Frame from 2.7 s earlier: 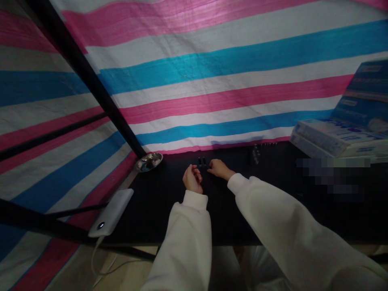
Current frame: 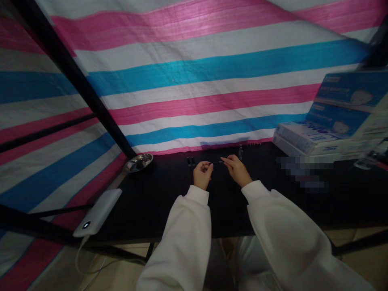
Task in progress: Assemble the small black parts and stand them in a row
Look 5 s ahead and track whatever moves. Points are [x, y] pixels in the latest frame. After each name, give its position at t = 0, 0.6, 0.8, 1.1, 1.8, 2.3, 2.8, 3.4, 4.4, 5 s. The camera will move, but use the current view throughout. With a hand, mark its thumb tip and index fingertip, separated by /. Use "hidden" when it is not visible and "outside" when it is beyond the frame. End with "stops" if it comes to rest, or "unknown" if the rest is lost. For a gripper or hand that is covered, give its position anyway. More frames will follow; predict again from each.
small black tube part: [212, 164] [214, 163] [214, 164] [214, 164] [215, 165] [210, 158] [197, 160] stops
small metal-tipped insert: [221, 161] [221, 160] [220, 160] [220, 161] [219, 165] [209, 156] [197, 164] stops
left hand: [213, 165]/[210, 164] [215, 165]/[212, 164] [214, 165]/[212, 164] [215, 166]/[212, 165] [216, 166]/[213, 165] [200, 161]/[202, 163] [190, 166]/[195, 168] [191, 167]/[195, 168] [232, 165]/[232, 152] [229, 156]/[228, 154]
right hand: [227, 163]/[221, 158] [227, 162]/[224, 152] [225, 166]/[221, 154] [224, 168]/[221, 154] [220, 170]/[219, 156] [212, 162]/[212, 160] [198, 165]/[199, 164] [198, 166]/[200, 166] [240, 161]/[244, 158] [240, 157]/[242, 157]

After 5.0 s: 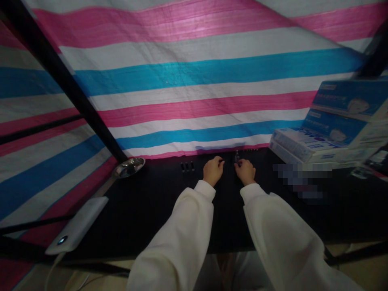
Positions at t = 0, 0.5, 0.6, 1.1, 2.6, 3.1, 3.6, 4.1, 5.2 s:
small black tube part: [221, 162] [199, 169] [200, 170] [205, 170] [209, 172] [209, 172] [208, 171] [208, 172] [198, 164]
small metal-tipped insert: [237, 162] [236, 158] [227, 158] [213, 168] [213, 171] [213, 171] [211, 170] [210, 173] [198, 169]
left hand: [225, 163]/[224, 160] [201, 169]/[199, 167] [201, 169]/[199, 167] [203, 170]/[202, 168] [208, 173]/[206, 171] [209, 174]/[207, 172] [208, 173]/[206, 170] [206, 172]/[204, 172] [183, 166]/[189, 171]
right hand: [237, 164]/[239, 163] [234, 164]/[236, 163] [228, 165]/[228, 162] [219, 172]/[214, 168] [214, 176]/[212, 161] [214, 177]/[211, 162] [213, 179]/[210, 163] [209, 176]/[208, 174] [204, 175]/[205, 172]

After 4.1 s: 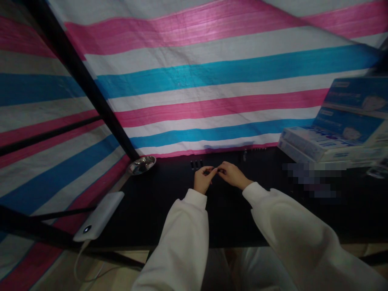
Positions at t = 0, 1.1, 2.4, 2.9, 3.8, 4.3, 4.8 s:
small black tube part: [217, 169] [207, 162] stops
small metal-tipped insert: [219, 170] [207, 167] stops
small black tube part: hidden hidden [242, 155] [237, 159] [212, 168] [213, 169] [217, 170]
small metal-tipped insert: hidden hidden [246, 156] [245, 156] [234, 154] [223, 169] [225, 169]
left hand: [216, 169]/[214, 169] [194, 163]/[199, 168] [242, 163]/[242, 153] [237, 163]/[237, 161] [214, 169]/[211, 169] [215, 169]/[212, 169] [217, 172]/[214, 170]
right hand: [218, 173]/[217, 172] [213, 173]/[213, 169] [244, 160]/[246, 159] [244, 160]/[246, 159] [235, 163]/[236, 162] [228, 174]/[228, 172] [231, 171]/[230, 171]

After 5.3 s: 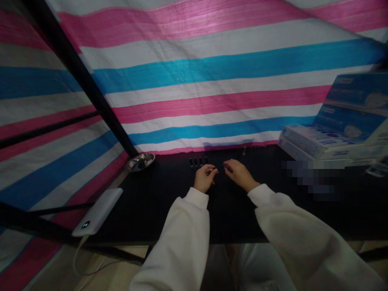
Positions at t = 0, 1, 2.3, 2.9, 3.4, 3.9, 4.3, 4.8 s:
small black tube part: [217, 168] [218, 168] [215, 158] [209, 159] stops
small metal-tipped insert: [222, 167] [221, 168] [215, 161] [209, 164] stops
small black tube part: hidden hidden hidden hidden hidden hidden [239, 156] [226, 160]
small metal-tipped insert: [244, 153] [244, 153] [244, 153] [244, 153] [244, 153] [243, 153] [242, 153] [227, 158]
left hand: [218, 170]/[215, 168] [219, 170]/[216, 168] [197, 161]/[199, 164] [200, 163]/[201, 165] [201, 163]/[201, 166] [202, 163]/[201, 166] [202, 163]/[202, 166] [217, 168]/[213, 160]
right hand: [227, 168]/[223, 165] [224, 170]/[220, 164] [216, 162]/[215, 161] [211, 166]/[212, 165] [233, 172]/[234, 169] unknown

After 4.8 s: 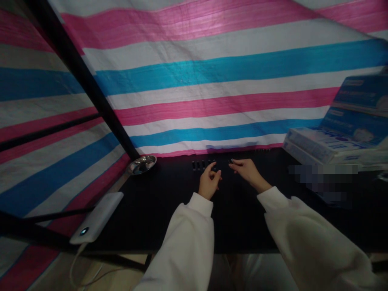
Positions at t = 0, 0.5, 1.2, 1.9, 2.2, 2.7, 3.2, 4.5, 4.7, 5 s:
small black tube part: [230, 163] [222, 172] [220, 169] [223, 171] [223, 169] [224, 162] [221, 163] stops
small metal-tipped insert: [232, 162] [225, 173] [227, 168] [226, 170] [225, 168] [224, 165] stops
left hand: [222, 172]/[217, 163] [222, 174]/[223, 170] [218, 169]/[216, 166] [223, 174]/[222, 171] [219, 169]/[218, 168] [209, 165]/[210, 167] [209, 166]/[211, 168] [220, 179]/[218, 183] stops
right hand: [230, 165]/[229, 162] [226, 175]/[220, 169] [229, 171]/[224, 163] [228, 174]/[224, 162] [227, 171]/[224, 166] [222, 166]/[222, 165] [220, 171]/[222, 168] [241, 179]/[240, 179] stops

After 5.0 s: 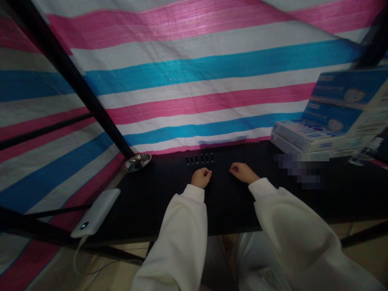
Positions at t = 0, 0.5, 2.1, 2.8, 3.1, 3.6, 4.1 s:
small black tube part: [212, 156] [212, 156] [211, 162] [213, 164] [211, 164] stops
left hand: [211, 172]/[211, 176] [212, 172]/[211, 176] [213, 166]/[210, 162] [213, 167]/[212, 163] [210, 166]/[210, 162] stops
right hand: [231, 171]/[231, 171] [231, 171]/[231, 172] [218, 165]/[216, 161] [218, 167]/[212, 161] [221, 164]/[217, 155] [218, 160]/[217, 168] [216, 166]/[214, 165]

